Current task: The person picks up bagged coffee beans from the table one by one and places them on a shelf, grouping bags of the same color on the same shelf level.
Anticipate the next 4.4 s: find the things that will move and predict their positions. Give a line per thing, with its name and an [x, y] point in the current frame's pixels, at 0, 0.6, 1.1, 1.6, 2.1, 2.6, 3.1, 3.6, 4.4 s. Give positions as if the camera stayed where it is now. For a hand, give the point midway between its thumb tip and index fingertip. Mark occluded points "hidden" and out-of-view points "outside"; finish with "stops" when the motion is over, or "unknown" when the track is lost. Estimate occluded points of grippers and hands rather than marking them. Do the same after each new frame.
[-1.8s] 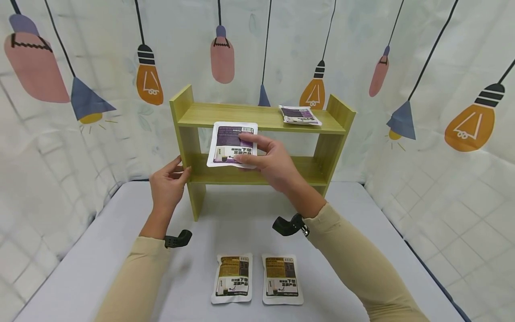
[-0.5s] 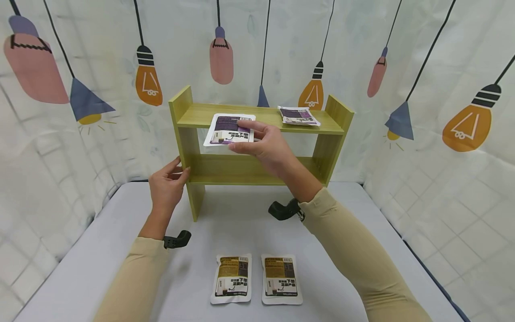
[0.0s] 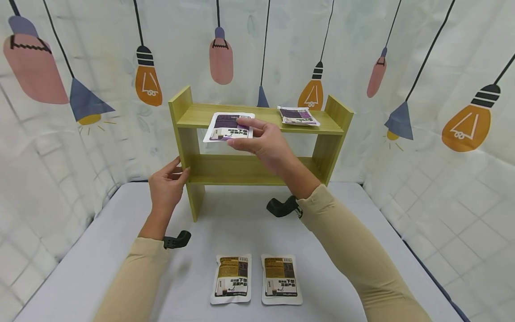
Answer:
purple and white coffee bag: [230, 127] [230, 123] [230, 120] [231, 118] [232, 116] stops

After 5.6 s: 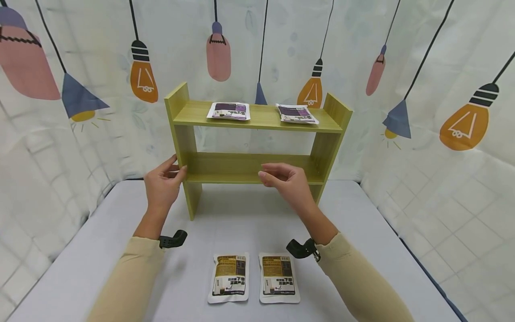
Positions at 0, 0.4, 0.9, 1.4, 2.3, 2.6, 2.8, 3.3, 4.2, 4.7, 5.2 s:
right hand: [252, 172] [261, 188] [271, 208] [273, 234] [275, 252] [276, 258] [274, 263] [271, 268] [267, 274] [265, 273] [262, 274]

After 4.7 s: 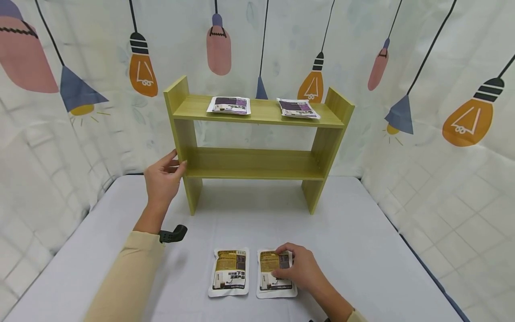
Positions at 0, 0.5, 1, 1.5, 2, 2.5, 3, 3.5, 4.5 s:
brown and white coffee bag: [277, 273] [274, 274] [274, 273] [275, 268] [275, 256] [278, 241] [280, 230] [283, 220] [287, 202]
right hand: [265, 269] [262, 269] [262, 268] [263, 263] [265, 250] [269, 236] [272, 225] [275, 215] [281, 198]

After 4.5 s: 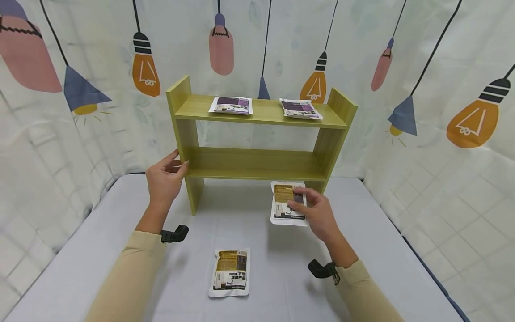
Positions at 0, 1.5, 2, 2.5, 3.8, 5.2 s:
brown and white coffee bag: [289, 203] [294, 185] [294, 184] [295, 182] [293, 172] [292, 165]
right hand: [283, 199] [288, 186] [289, 188] [290, 186] [289, 177] [288, 172]

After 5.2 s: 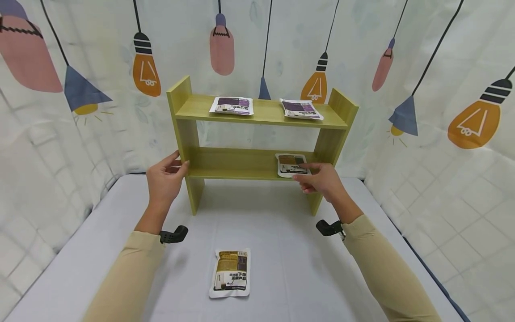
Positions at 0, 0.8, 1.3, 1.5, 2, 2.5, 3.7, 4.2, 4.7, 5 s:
right hand: [289, 172] [289, 171] [290, 170] [290, 170] [288, 173] [277, 197] [245, 259] [233, 271] [226, 274] [223, 274]

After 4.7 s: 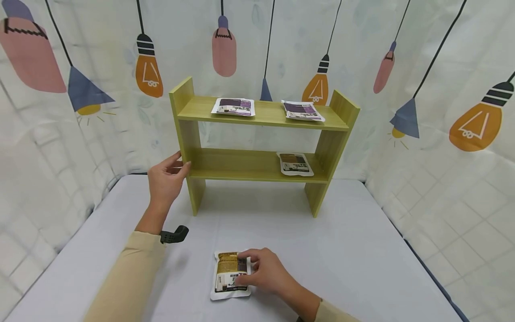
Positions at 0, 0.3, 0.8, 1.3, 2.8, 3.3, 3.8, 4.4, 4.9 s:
right hand: [226, 275] [224, 275] [222, 275] [220, 275] [219, 273] [218, 273] [217, 274] [216, 274] [217, 266]

